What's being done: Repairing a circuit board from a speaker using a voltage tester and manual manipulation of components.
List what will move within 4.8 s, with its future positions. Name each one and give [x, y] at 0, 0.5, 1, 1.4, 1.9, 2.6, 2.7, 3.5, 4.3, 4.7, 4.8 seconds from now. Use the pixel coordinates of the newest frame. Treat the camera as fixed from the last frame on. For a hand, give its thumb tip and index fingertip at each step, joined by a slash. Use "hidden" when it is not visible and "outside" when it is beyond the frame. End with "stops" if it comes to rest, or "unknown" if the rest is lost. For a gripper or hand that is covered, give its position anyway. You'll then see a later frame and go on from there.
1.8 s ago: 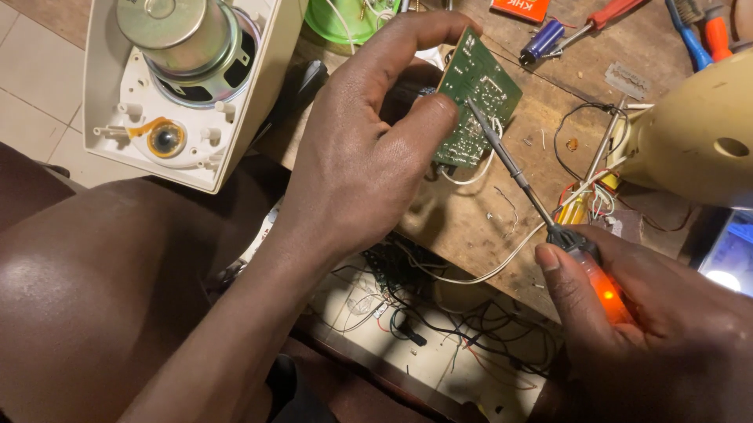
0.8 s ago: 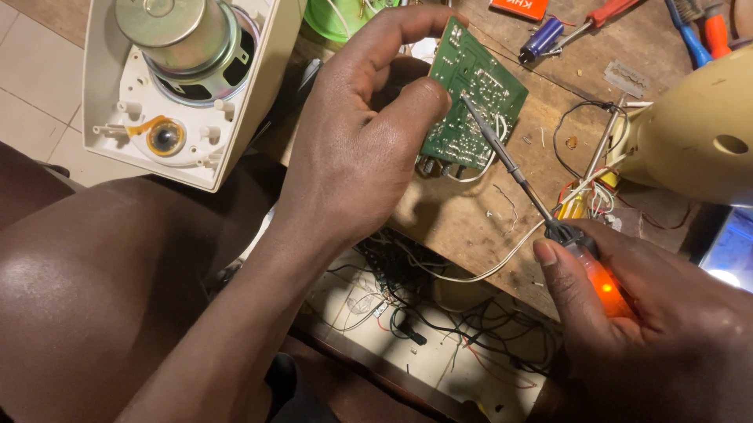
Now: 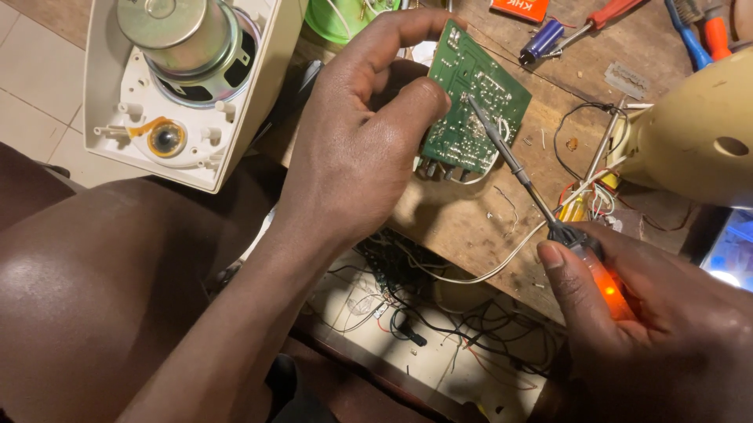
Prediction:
left hand: [436, 90]/[469, 32] [434, 91]/[468, 29] [434, 92]/[470, 36] [433, 91]/[470, 35] [436, 98]/[478, 39] [433, 99]/[471, 39] [435, 95]/[472, 35] [440, 101]/[477, 36] [446, 96]/[477, 35] [455, 100]/[477, 35] [454, 104]/[475, 35]
right hand: [564, 241]/[558, 233] [560, 245]/[556, 242] [558, 242]/[553, 241] [558, 244]/[558, 233] [556, 242]/[557, 241] [556, 244]/[550, 242] [556, 242]/[553, 244] [559, 249]/[554, 253] [559, 250]/[552, 250] [558, 247]/[553, 260] [559, 248]/[553, 267]

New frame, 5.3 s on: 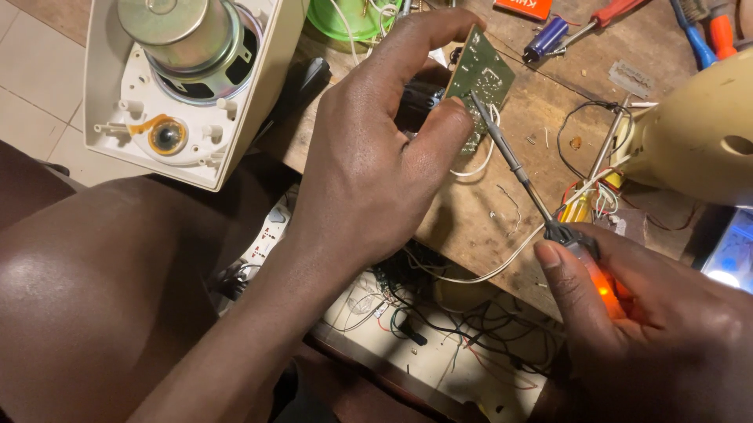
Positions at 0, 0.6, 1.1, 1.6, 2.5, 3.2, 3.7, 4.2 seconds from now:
green and orange circuit board: [478, 89] [480, 91] [479, 92] [479, 104] [473, 130] stops
soldering iron with glowing orange handle: [564, 239] [567, 238] [571, 235] [582, 217] [591, 189] [601, 187] [591, 182] [579, 175]
left hand: [457, 102]/[485, 29] [448, 102]/[483, 34] [439, 89]/[474, 27] [417, 69]/[446, 24] [403, 76]/[464, 47] [422, 69]/[413, 101] [431, 80]/[425, 111] [434, 85]/[441, 90]
right hand: [560, 240]/[558, 272] [562, 243]/[565, 271] [569, 242]/[569, 228] [576, 230]/[570, 232] [550, 192]/[567, 157] [548, 194]/[565, 160] [540, 195]/[555, 161] [536, 193]/[555, 144]

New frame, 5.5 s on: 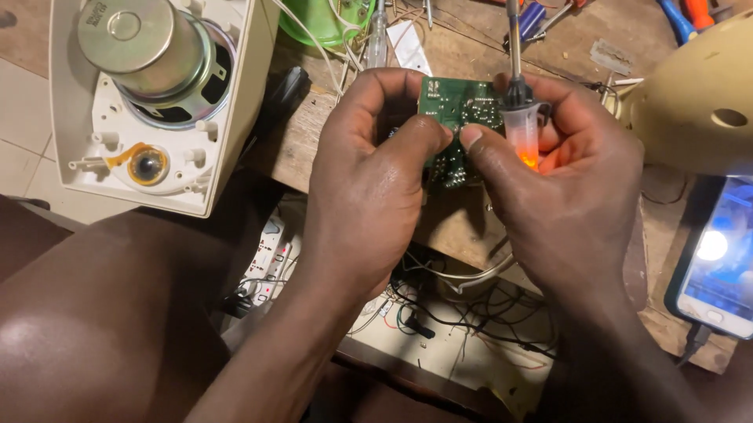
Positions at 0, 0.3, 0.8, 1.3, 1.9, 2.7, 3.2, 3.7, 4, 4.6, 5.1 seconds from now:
green and orange circuit board: [461, 125] [463, 125] [472, 129] [475, 127] [475, 126] [472, 124] [453, 131] [444, 129] [453, 125] [468, 124] [472, 128]
soldering iron with glowing orange handle: [519, 103] [523, 100] [541, 90] [539, 86] [540, 83] [536, 85] [521, 90] [516, 96] [550, 84] [609, 128] [589, 150]
left hand: [442, 127]/[439, 108] [445, 125]/[445, 105] [449, 134]/[463, 106] [455, 132]/[469, 106] [457, 130]/[469, 97] [456, 128]/[468, 96] [431, 120]/[446, 88] [410, 114]/[424, 84] [405, 104]/[414, 72] [405, 103]/[413, 77] [435, 109]/[448, 75]
right hand: [465, 133]/[492, 89] [464, 134]/[492, 89] [469, 143]/[517, 98] [475, 139]/[523, 102] [476, 139]/[519, 100] [479, 134]/[512, 106] [463, 141]/[496, 96] [456, 141]/[497, 95] [478, 130]/[504, 88] [561, 145]/[571, 143] [555, 170]/[557, 183]

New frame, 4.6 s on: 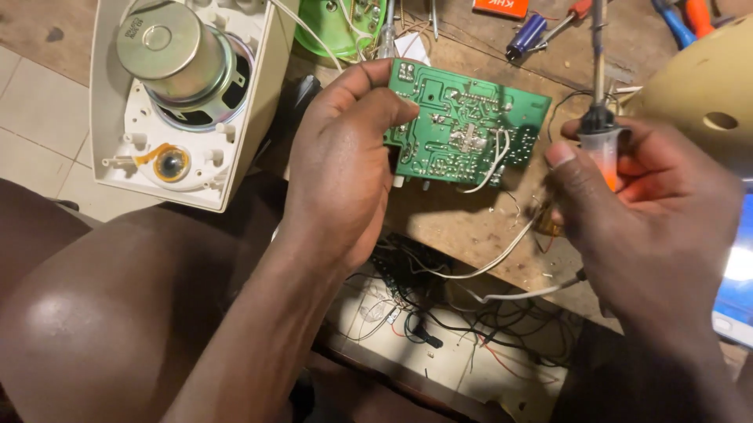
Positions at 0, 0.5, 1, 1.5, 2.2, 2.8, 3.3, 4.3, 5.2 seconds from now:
green and orange circuit board: [465, 126] [468, 129] [512, 149] [581, 147] [521, 133] [503, 134] stops
soldering iron with glowing orange handle: [599, 129] [582, 151] [573, 158] [645, 143] [662, 136] [644, 138] [638, 138] [639, 139] [635, 145]
left hand: [405, 105]/[414, 83] [432, 111]/[445, 80] [471, 128]/[494, 79] [498, 172]/[549, 98] [433, 179]/[467, 165] [430, 134]/[451, 118] [399, 111]/[414, 95] [390, 121]/[413, 103] [404, 114]/[427, 125]
right hand: [554, 146]/[564, 144] [548, 170]/[551, 183] [478, 219]/[538, 158] [536, 183]/[599, 147] [558, 162]/[609, 156] [543, 158]/[593, 154] [544, 171]/[582, 152] [537, 171]/[584, 150] [540, 183]/[586, 169]

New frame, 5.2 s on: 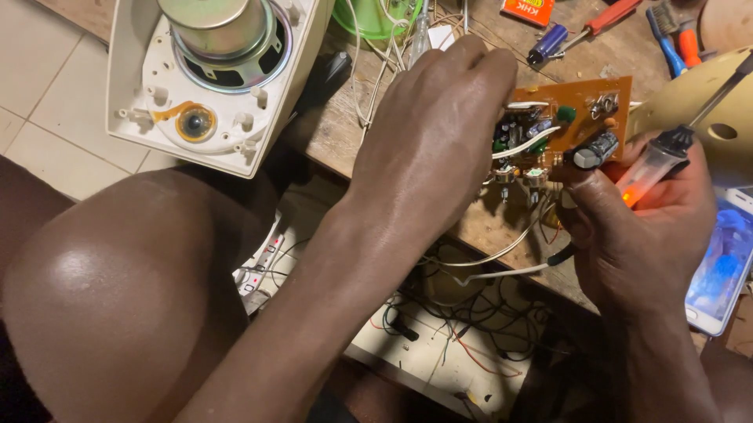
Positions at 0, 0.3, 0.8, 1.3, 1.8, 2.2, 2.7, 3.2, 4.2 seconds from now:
green and orange circuit board: [549, 129] [549, 128] [545, 124] [557, 123] [548, 124] [530, 139] [529, 141] [503, 140] [496, 139]
soldering iron with glowing orange handle: [671, 146] [671, 147] [685, 146] [697, 138] [689, 125] [638, 123] [614, 132] [582, 158] [591, 165]
left hand: [463, 98]/[486, 110] [472, 89]/[495, 94] [413, 109]/[435, 132] [424, 130]/[433, 156] [432, 134]/[454, 149] [416, 139]/[464, 144] [453, 117]/[456, 138] [387, 198]/[394, 216] [423, 190]/[422, 216]
right hand: [575, 176]/[622, 165] [577, 180]/[623, 159] [586, 175]/[636, 165] [593, 151]/[641, 155] [591, 138]/[635, 145] [579, 118]/[598, 140] [582, 123]/[580, 151] [526, 177]/[563, 168] [534, 175]/[574, 166]

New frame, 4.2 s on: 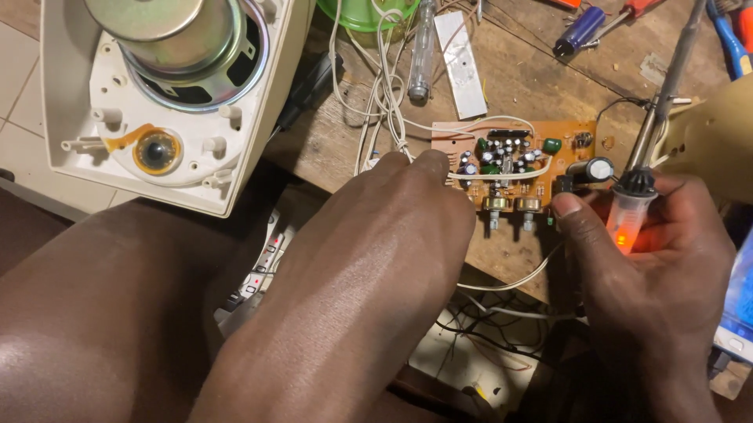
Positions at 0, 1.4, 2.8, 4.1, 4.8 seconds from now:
green and orange circuit board: [518, 162] [512, 156] [532, 156] [579, 158] [527, 177]
soldering iron with glowing orange handle: [634, 192] [656, 194] [669, 208] [726, 198] [670, 182]
left hand: [431, 234]/[429, 258] [376, 190]/[395, 200] [422, 180]/[412, 220] [551, 136]/[518, 130] [479, 141]/[456, 112]
right hand: [562, 200]/[611, 190] [576, 193]/[617, 199] [584, 206]/[630, 210] [656, 179]/[675, 211] [591, 188]/[634, 179]

